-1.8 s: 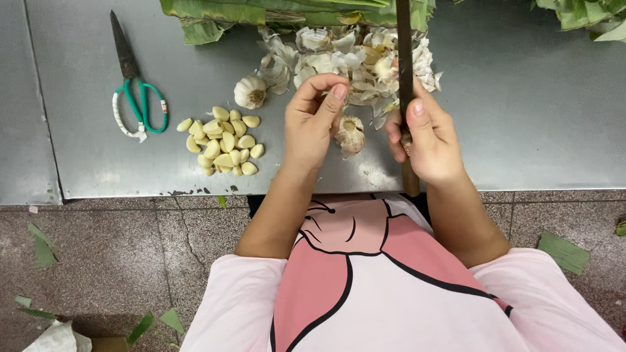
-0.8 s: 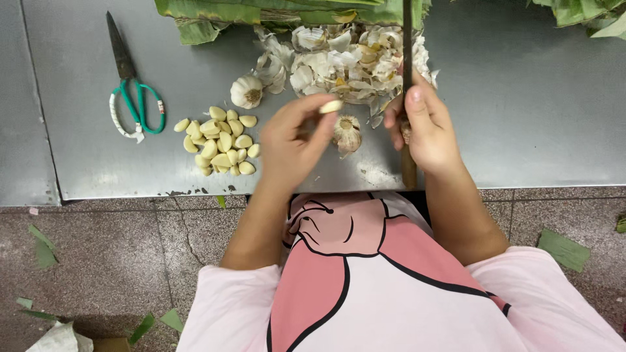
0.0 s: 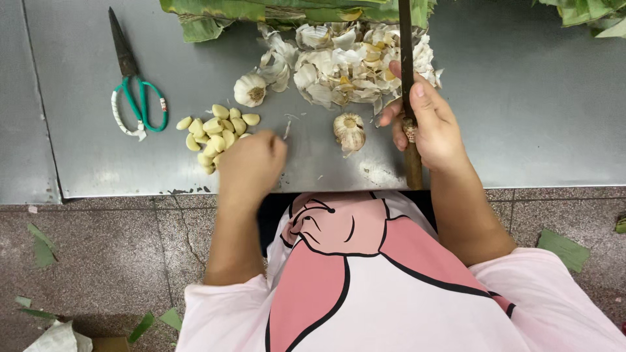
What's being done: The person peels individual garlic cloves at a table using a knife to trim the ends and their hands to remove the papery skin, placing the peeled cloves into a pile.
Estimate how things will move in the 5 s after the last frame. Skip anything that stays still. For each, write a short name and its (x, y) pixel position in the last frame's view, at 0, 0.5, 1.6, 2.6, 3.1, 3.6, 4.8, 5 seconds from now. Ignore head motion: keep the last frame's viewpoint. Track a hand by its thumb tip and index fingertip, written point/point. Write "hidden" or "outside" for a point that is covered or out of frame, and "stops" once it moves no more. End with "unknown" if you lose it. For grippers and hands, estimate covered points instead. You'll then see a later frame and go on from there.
knife with wooden handle: (407, 83) (399, 86) (381, 106) (374, 105) (368, 102) (386, 97) (371, 104) (369, 101)
garlic clove: hidden (328, 80) (370, 89) (355, 84) (357, 85) (361, 85) (354, 90) (351, 87)
left hand: (277, 141)/(272, 146) (327, 89)/(331, 74) (364, 102)/(366, 83) (348, 88)/(346, 68) (348, 88)/(346, 81) (351, 92)/(351, 72) (355, 97)/(350, 76) (355, 97)/(350, 81)
right hand: (420, 83)/(393, 67) (411, 93)/(385, 81) (393, 128)/(377, 87) (380, 123)/(376, 76) (369, 122)/(376, 77) (400, 114)/(374, 80) (371, 116)/(372, 72) (371, 117)/(371, 75)

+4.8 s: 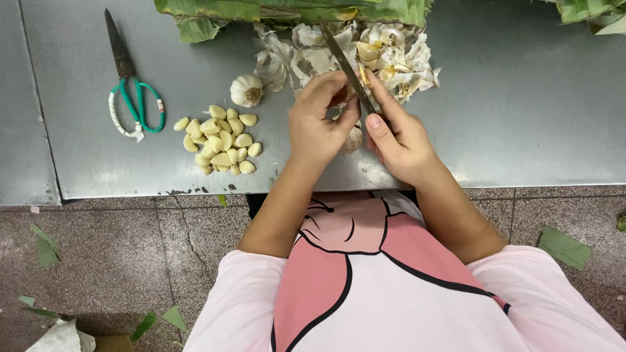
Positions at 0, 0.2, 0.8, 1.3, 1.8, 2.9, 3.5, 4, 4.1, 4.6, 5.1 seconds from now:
knife with wooden handle: (369, 106) (367, 103) (394, 81) (369, 108) (383, 96) (377, 101) (375, 105) (394, 88) (397, 86) (402, 86) (401, 88)
garlic clove: (352, 91) (349, 89) (341, 82) (359, 84) (353, 81) (356, 90) (356, 90) (312, 101) hidden hidden hidden
partial pinkish garlic bulb: (353, 138) (353, 138) (353, 138) (353, 138) (353, 138) (353, 138) (353, 138) (353, 138) (353, 138) (353, 138) (352, 120)
left hand: (353, 98)/(348, 77) (354, 98)/(348, 83) (346, 97)/(338, 68) (356, 98)/(352, 78) (353, 97)/(349, 73) (352, 99)/(347, 78) (355, 103)/(351, 80) (314, 112)/(303, 88) (268, 118)/(267, 105) (216, 142)/(204, 126) (354, 132)/(358, 105)
right hand: (369, 117)/(370, 73) (369, 118)/(369, 76) (400, 84)/(392, 60) (375, 118)/(369, 76) (398, 98)/(376, 75) (387, 108)/(366, 77) (384, 114)/(367, 81) (402, 97)/(391, 64) (406, 94)/(393, 61) (410, 87)/(398, 60) (391, 106)/(388, 79)

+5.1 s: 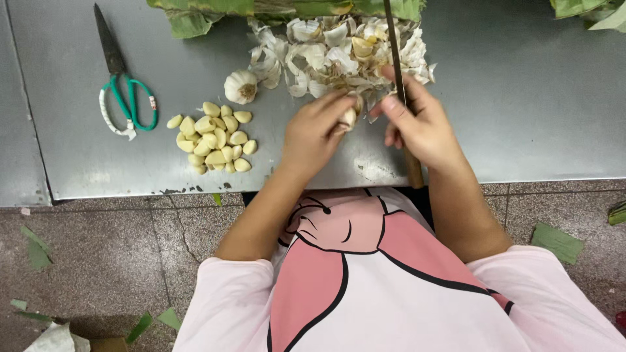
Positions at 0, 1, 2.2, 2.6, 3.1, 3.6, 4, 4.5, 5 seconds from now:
knife with wooden handle: (399, 83) (425, 83) (424, 85) (386, 86) (429, 80) (405, 81) (430, 82) (428, 83) (460, 65)
partial pinkish garlic bulb: (349, 113) (385, 94) (387, 103) (354, 119) hidden hidden hidden (326, 93) (326, 93)
left hand: (351, 127)/(356, 100) (347, 64)/(348, 34) (396, 120)/(387, 77) (354, 114)/(355, 106) (331, 102)/(330, 99) (385, 121)/(383, 103) (341, 99)/(349, 112) (373, 121)/(381, 115) (361, 118)/(364, 120)
right hand: (389, 101)/(386, 74) (399, 92)/(396, 74) (391, 94)/(394, 86) (365, 115)/(360, 113) (434, 81)/(397, 91) (397, 92)/(369, 86) (395, 93)/(393, 76) (386, 110)/(390, 93) (458, 55)/(454, 27)

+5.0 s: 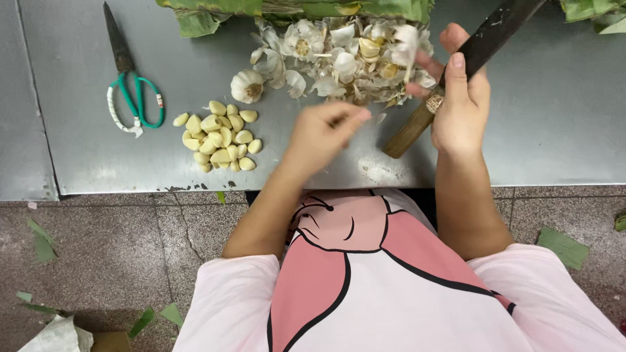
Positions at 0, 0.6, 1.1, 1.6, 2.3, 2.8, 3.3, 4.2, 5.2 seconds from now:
knife with wooden handle: (462, 66) (440, 83) (419, 82) (364, 108) (361, 112) (360, 116) (363, 120) (377, 85) (372, 93)
small garlic clove: hidden hidden hidden (351, 96) (350, 98) (350, 107) (356, 117) (347, 81) (355, 75)
left hand: (361, 119)/(364, 120) (352, 105)/(355, 103) (336, 113)/(339, 106) (340, 90)/(351, 84) (349, 103)/(343, 97) (351, 110)/(343, 108) (359, 126)/(349, 120) (347, 91)/(349, 74) (349, 84)/(351, 62)
right hand: (459, 57)/(456, 28) (471, 70)/(421, 59) (434, 80)/(398, 73) (374, 124)/(359, 94) (369, 132)/(357, 96) (370, 143)/(359, 100) (382, 141)/(358, 113) (390, 90)/(369, 76) (383, 102)/(366, 72)

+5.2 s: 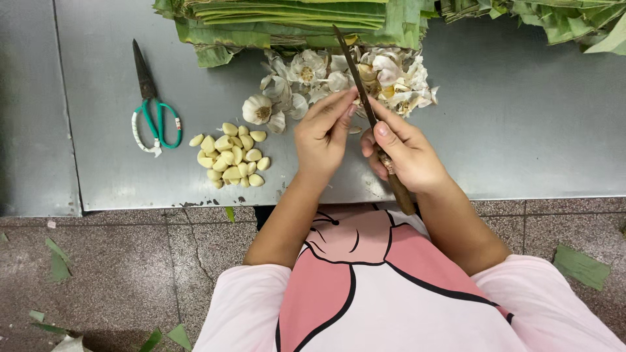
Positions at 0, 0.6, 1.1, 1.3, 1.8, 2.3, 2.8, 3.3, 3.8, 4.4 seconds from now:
knife with wooden handle: (372, 117) (373, 118) (373, 117) (373, 118) (362, 123) (376, 121) (366, 124) (397, 105) (373, 120) (385, 114)
small garlic clove: (356, 102) (356, 102) (357, 101) (358, 99) (354, 94) (358, 103) (358, 101) (354, 99) (358, 103) (377, 102)
left hand: (350, 110)/(352, 91) (357, 110)/(352, 98) (355, 112)/(355, 93) (355, 111)/(355, 93) (343, 102)/(355, 89) (349, 106)/(362, 98) (351, 113)/(356, 95) (353, 107)/(355, 90) (359, 112)/(357, 97) (373, 110)/(375, 92)
right hand: (382, 125)/(367, 99) (381, 124)/(364, 96) (383, 124)/(365, 98) (381, 127)/(368, 99) (368, 136)/(370, 91) (389, 132)/(371, 104) (371, 142)/(365, 106) (400, 119)/(398, 81) (382, 126)/(367, 97) (387, 128)/(385, 92)

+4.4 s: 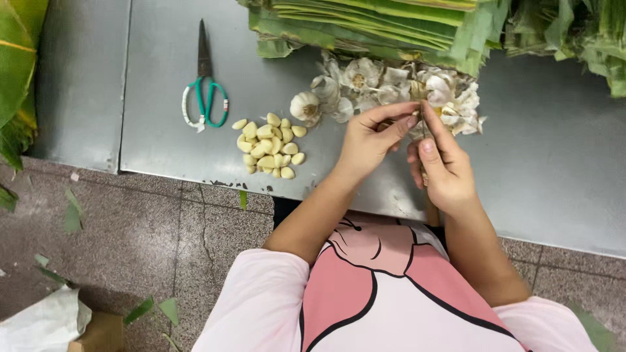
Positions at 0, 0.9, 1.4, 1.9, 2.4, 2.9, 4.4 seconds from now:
knife with wooden handle: (424, 127) (412, 109) (391, 128) (390, 116) (425, 110) (418, 128) (511, 104)
small garlic clove: (416, 114) (381, 95) (386, 105) (376, 102) (361, 112) hidden hidden
partial pinkish garlic bulb: hidden hidden hidden hidden hidden (353, 115) (247, 77)
whole white garlic bulb: (305, 107) (305, 107) (305, 107) (305, 107) (305, 107) (305, 107) (284, 66)
left hand: (410, 122)/(415, 105) (383, 105)/(381, 91) (379, 114)/(380, 102) (371, 110)/(369, 102) (357, 120)/(360, 110) (257, 142)/(253, 128) (267, 67)/(259, 59)
right hand: (425, 141)/(426, 106) (419, 115)/(410, 91) (397, 133)/(392, 100) (404, 127)/(381, 101) (431, 115)/(436, 82) (409, 137)/(410, 104) (301, 107)/(302, 68)

